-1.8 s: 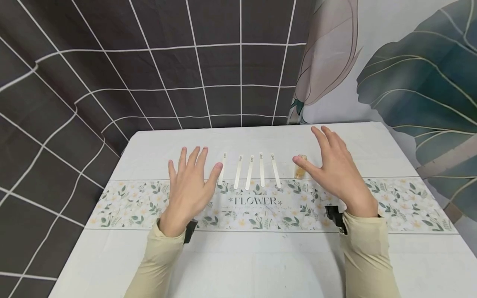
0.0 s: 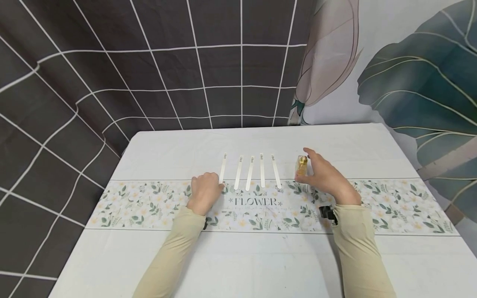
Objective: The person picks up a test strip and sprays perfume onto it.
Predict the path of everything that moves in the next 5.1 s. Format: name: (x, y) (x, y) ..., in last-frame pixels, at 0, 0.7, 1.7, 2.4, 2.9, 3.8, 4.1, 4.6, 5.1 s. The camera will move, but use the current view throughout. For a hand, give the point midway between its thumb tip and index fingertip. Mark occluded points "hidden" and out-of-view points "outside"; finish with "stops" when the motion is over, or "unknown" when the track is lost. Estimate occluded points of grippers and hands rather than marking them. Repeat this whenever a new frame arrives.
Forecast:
white paper test strip: (222, 169) (222, 169) (223, 167) (227, 150) (228, 139) (251, 148) (252, 149) (256, 152) (256, 154)
glass perfume bottle with gold sprayer: (302, 167) (302, 167) (302, 166) (310, 144) (324, 136) (301, 147) (304, 147) (304, 150) (305, 151)
left hand: (223, 188) (219, 187) (223, 183) (223, 167) (220, 163) (235, 175) (236, 177) stops

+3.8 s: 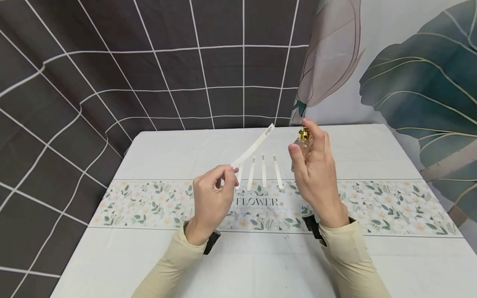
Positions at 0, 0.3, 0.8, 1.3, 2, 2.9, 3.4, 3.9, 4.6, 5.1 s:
glass perfume bottle with gold sprayer: (303, 147) (305, 147) (306, 150) (306, 151) (306, 151) (316, 147) (314, 149) (309, 150) (317, 147) (317, 147)
right hand: (301, 130) (302, 132) (300, 135) (301, 136) (301, 136) (311, 132) (308, 134) (304, 136) (310, 133) (312, 132)

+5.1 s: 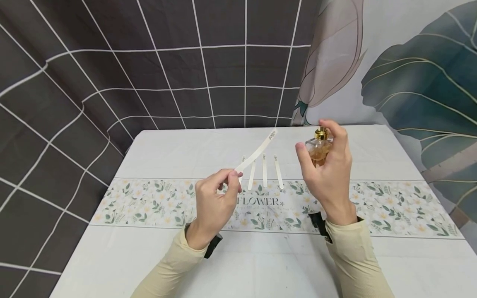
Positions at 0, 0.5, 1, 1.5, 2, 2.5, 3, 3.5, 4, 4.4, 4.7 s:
white paper test strip: (256, 153) (256, 153) (256, 154) (255, 154) (254, 154) (247, 146) (231, 131) (212, 127) (224, 155) (230, 166) (232, 169)
glass perfume bottle with gold sprayer: (319, 147) (318, 147) (316, 147) (308, 149) (308, 150) (311, 148) (316, 146) (322, 146) (310, 151) (307, 155) (306, 157)
left hand: (241, 176) (241, 176) (241, 176) (241, 177) (241, 177) (232, 167) (218, 153) (216, 152) (226, 165) (230, 175) (231, 179)
right hand: (314, 132) (313, 132) (310, 134) (301, 138) (300, 138) (305, 135) (311, 133) (318, 132) (311, 137) (306, 141) (304, 144)

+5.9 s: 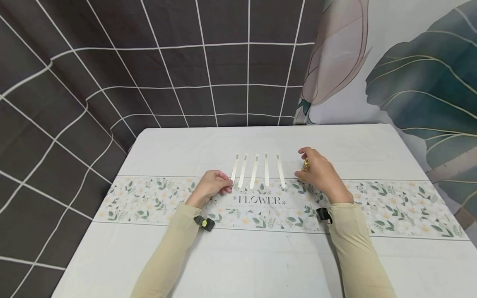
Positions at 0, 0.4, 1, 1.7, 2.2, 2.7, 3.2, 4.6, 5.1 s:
white paper test strip: (243, 171) (243, 171) (243, 171) (244, 170) (245, 167) (241, 148) (248, 139) (268, 153) (266, 153)
glass perfume bottle with gold sprayer: (306, 166) (306, 168) (305, 168) (305, 168) (306, 168) (303, 149) (321, 141) (318, 145) (318, 145)
left hand: (234, 183) (234, 183) (239, 179) (244, 185) (244, 186) (237, 168) (242, 170) (254, 189) (253, 189)
right hand: (302, 162) (301, 164) (301, 164) (301, 162) (306, 165) (307, 140) (327, 125) (317, 130) (316, 132)

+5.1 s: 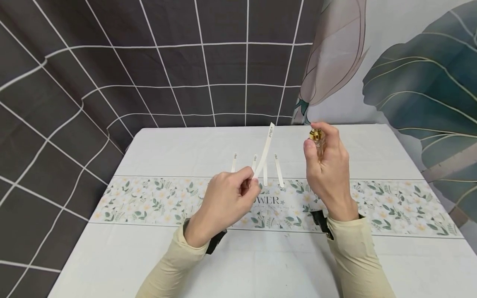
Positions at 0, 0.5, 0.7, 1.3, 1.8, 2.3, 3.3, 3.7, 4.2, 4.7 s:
right hand: (315, 131) (316, 128) (314, 129) (307, 131) (308, 130) (309, 129) (306, 133) (305, 132) (311, 129) (309, 131)

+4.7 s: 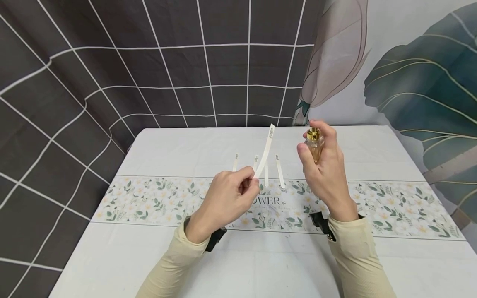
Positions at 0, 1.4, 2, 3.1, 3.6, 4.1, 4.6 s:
white paper test strip: (266, 152) (269, 153) (251, 138) (245, 167) stops
glass perfume bottle with gold sprayer: (314, 146) (313, 146) (316, 143) (310, 151) (304, 159) (302, 163) (302, 165)
left hand: (253, 188) (256, 188) (252, 164) (250, 177) (250, 184) (245, 181) (244, 183)
right hand: (310, 132) (311, 134) (318, 128) (311, 147) (306, 153) (304, 157) (303, 159)

